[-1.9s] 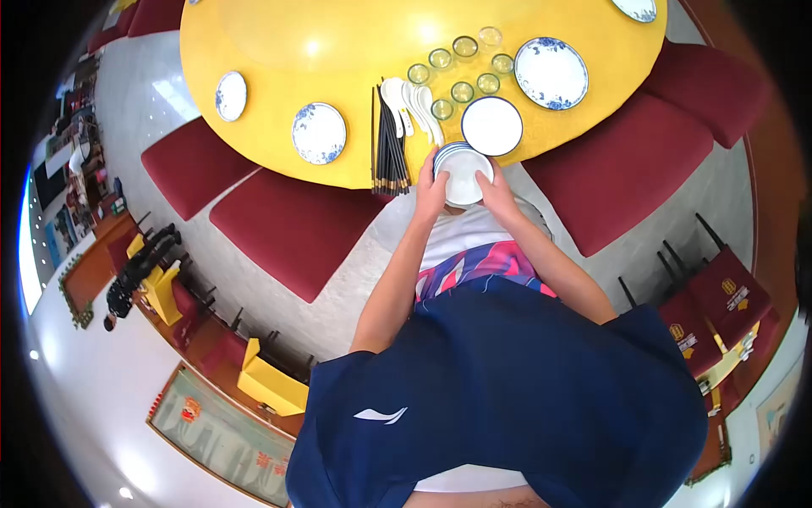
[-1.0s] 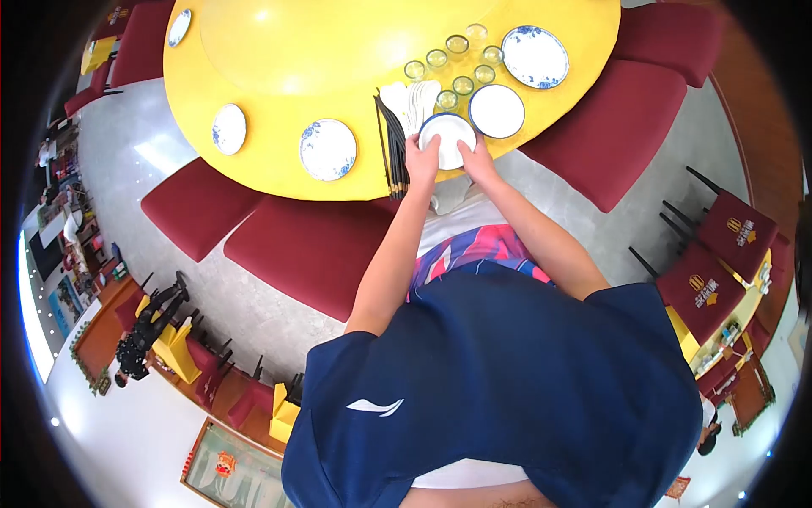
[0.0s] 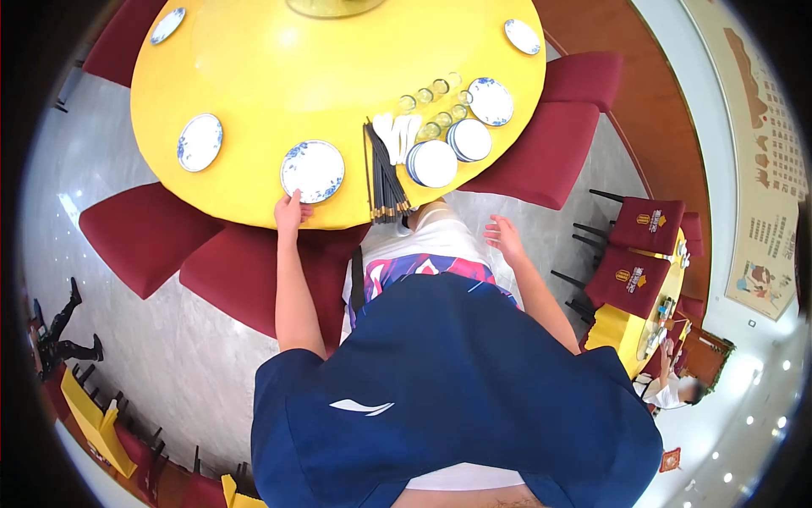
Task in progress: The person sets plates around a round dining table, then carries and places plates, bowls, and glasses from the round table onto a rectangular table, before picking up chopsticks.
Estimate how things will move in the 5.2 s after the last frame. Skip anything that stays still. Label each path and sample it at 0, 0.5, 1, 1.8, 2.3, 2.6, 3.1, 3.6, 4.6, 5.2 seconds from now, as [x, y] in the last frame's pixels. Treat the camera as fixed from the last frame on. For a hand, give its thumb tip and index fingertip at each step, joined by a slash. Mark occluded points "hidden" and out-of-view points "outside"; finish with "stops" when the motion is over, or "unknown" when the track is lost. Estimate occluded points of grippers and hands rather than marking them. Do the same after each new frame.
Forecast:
blue floral plate: [312, 171] [374, 159] [523, 121] [493, 102] [485, 105] [485, 107] [485, 107] hidden hidden hidden
blue floral plate: [521, 36] [521, 36] [521, 36] [521, 36] [521, 36] [521, 36] [519, 42] [505, 94] [492, 98] [492, 98]
blue floral plate: [199, 142] [199, 142] [199, 142] [199, 142] [199, 142] [199, 142] [199, 142] [199, 142] [197, 142] [235, 127]
left hand: [298, 189]/[304, 198] [353, 171]/[361, 179] [523, 115]/[518, 128] [475, 109]/[478, 115] [438, 120]/[442, 124] [418, 149]/[421, 150] [379, 229]/[380, 223] [357, 232]/[362, 225] [207, 155]/[218, 161] [228, 147]/[232, 161]
right hand: [498, 219]/[491, 218] [475, 154]/[469, 163] [552, 116]/[552, 122] [521, 95]/[520, 101] [512, 91]/[515, 95] [531, 56]/[525, 67] [524, 57]/[523, 60] [517, 111]/[515, 115] [525, 210]/[521, 224] [481, 201]/[478, 211]

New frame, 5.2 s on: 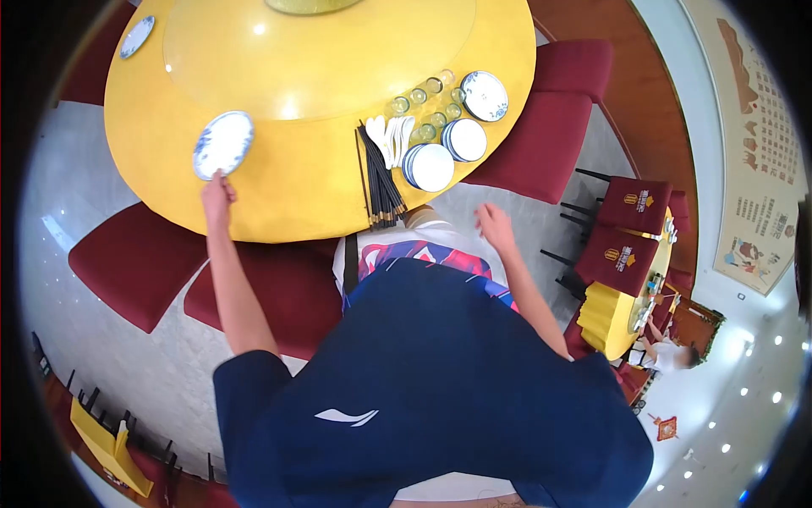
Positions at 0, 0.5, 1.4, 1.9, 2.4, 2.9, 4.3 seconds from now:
blue floral plate: [223, 145] [458, 167] [487, 99] stops
left hand: [219, 169]/[225, 183] [442, 179]/[433, 204] [421, 314]/[429, 313] [424, 338]/[430, 335] [402, 385]/[402, 379] [349, 412]/[349, 405] [160, 359]/[163, 355]
right hand: [480, 207]/[477, 215] [488, 157]/[483, 164] [511, 86]/[511, 91] [505, 82]/[510, 79] [427, 265]/[426, 250] [300, 362]/[273, 334] [212, 321]/[215, 295]

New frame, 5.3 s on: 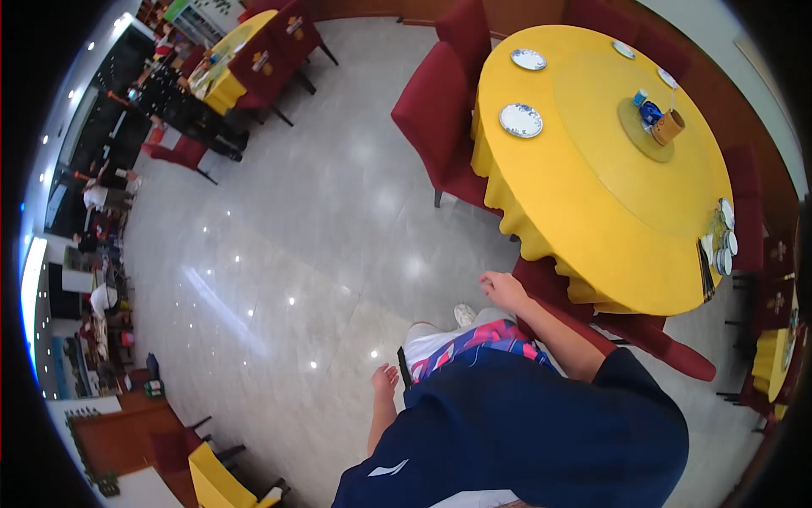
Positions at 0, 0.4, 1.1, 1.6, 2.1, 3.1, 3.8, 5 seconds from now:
blue floral plate: [520, 121] [520, 121] [520, 121] [525, 124] [516, 98] [515, 44] [532, 52] [550, 32]
left hand: [383, 367]/[388, 363] [351, 301]/[355, 300] [292, 208]/[296, 207] [293, 140]/[295, 144] [345, 71]/[347, 74] [379, 27]/[380, 32] outside outside
right hand: [485, 287]/[485, 286] [458, 237]/[454, 247] [479, 136]/[477, 142] [528, 140]/[522, 144] [509, 114]/[502, 114] [512, 57]/[507, 54] [520, 61]/[512, 63] [544, 43]/[542, 41]

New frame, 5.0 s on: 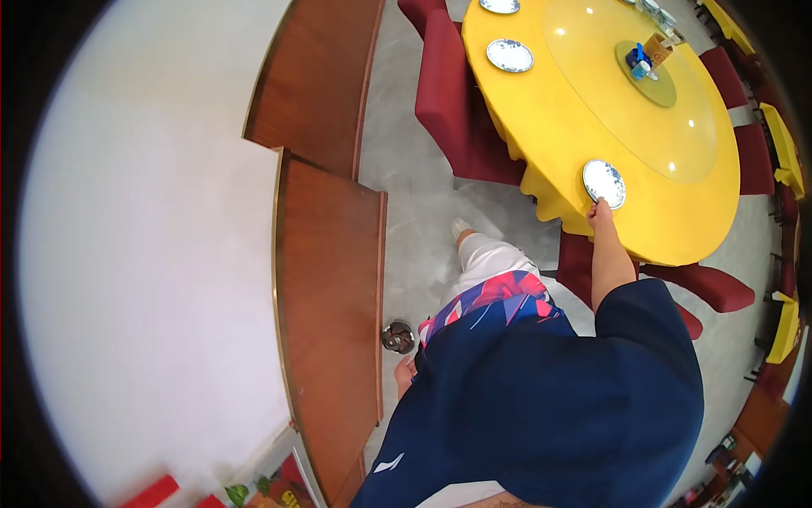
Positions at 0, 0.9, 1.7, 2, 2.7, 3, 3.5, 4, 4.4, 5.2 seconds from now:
blue floral plate: [604, 184] [559, 108] [527, 51] [516, 40] [517, 38] [521, 49] [520, 34] outside outside outside
left hand: [406, 356]/[410, 353] [329, 124]/[336, 126] [338, 67]/[344, 73] [310, 84]/[313, 89] [336, 29]/[338, 34] [356, 2]/[359, 7] [347, 15]/[349, 20] [341, 4]/[344, 8] outside/[356, 1] outside
right hand: [600, 194]/[596, 199] [563, 137]/[558, 142] [541, 86]/[536, 94] [533, 71]/[530, 79] [530, 66]/[529, 78] [534, 73]/[534, 86] [529, 58]/[533, 66] [512, 15]/[520, 24] [504, 13]/[506, 24] [493, 13]/[489, 19]

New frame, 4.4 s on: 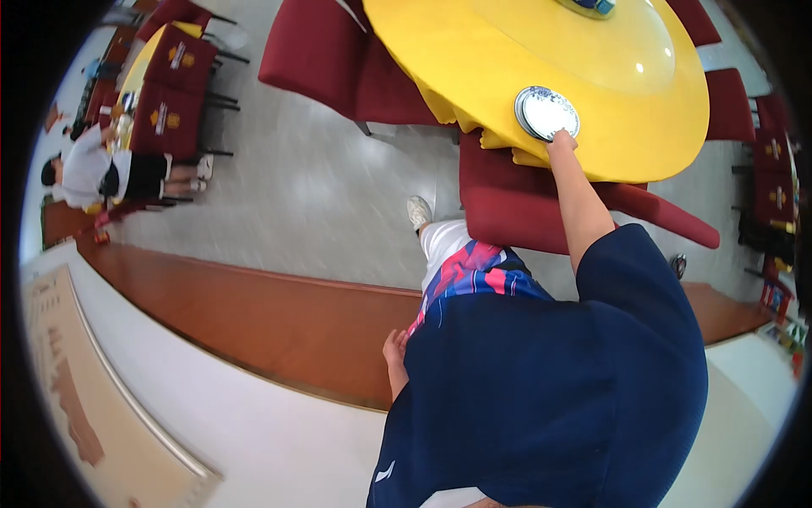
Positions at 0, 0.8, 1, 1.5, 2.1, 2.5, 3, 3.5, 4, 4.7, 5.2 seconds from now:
blue floral plate: [549, 114] [549, 121] [551, 121] [546, 116] [521, 96] [428, 19] [231, 78] [203, 92] [184, 52] outside outside
left hand: [391, 332]/[395, 328] [282, 241]/[285, 239] [270, 202]/[274, 208] [429, 74]/[432, 82] [500, 86]/[493, 91] [405, 10]/[409, 13] [212, 82]/[217, 74] [190, 97]/[195, 92] [176, 55]/[179, 50] outside outside
right hand: [560, 129]/[565, 134] [552, 142]/[553, 150] [553, 137]/[555, 149] [567, 107]/[575, 120] [543, 84]/[549, 96] [453, 8]/[456, 12] [244, 57]/[251, 49] [210, 75]/[216, 71] [191, 38]/[197, 35] outside outside

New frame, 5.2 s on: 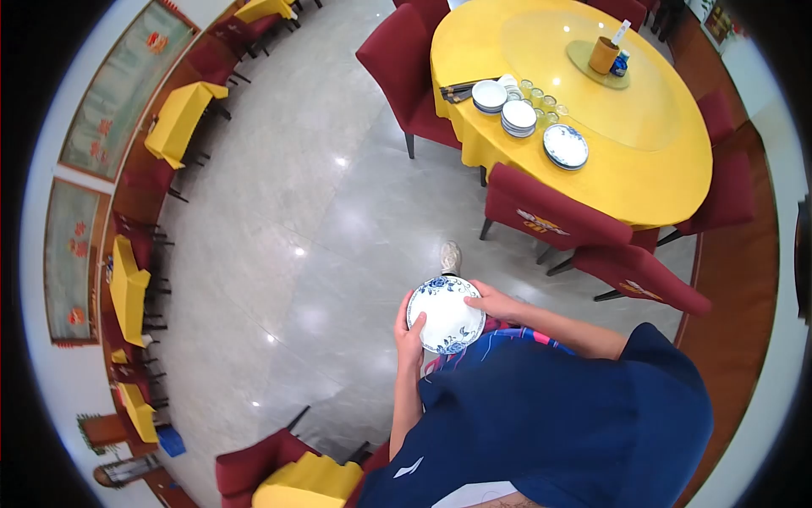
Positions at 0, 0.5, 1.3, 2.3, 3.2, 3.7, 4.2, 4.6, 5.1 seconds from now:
blue floral plate: [445, 314] [408, 175] [442, 75] [468, 57] [391, 71] [317, 106] [221, 151] [207, 158] [179, 154]
left hand: [424, 311]/[413, 291] [391, 163]/[388, 151] [440, 59]/[449, 56] [467, 45]/[475, 45] [381, 67]/[385, 64] [303, 102]/[306, 96] [214, 156]/[215, 154] [200, 164]/[199, 166] [173, 158]/[172, 161]
right hand: [464, 298]/[460, 287] [431, 171]/[434, 166] [456, 87]/[467, 94] [480, 64]/[487, 74] [406, 62]/[413, 59] [328, 95]/[332, 92] [223, 137]/[225, 136] [207, 148]/[208, 149] [180, 146]/[181, 148]

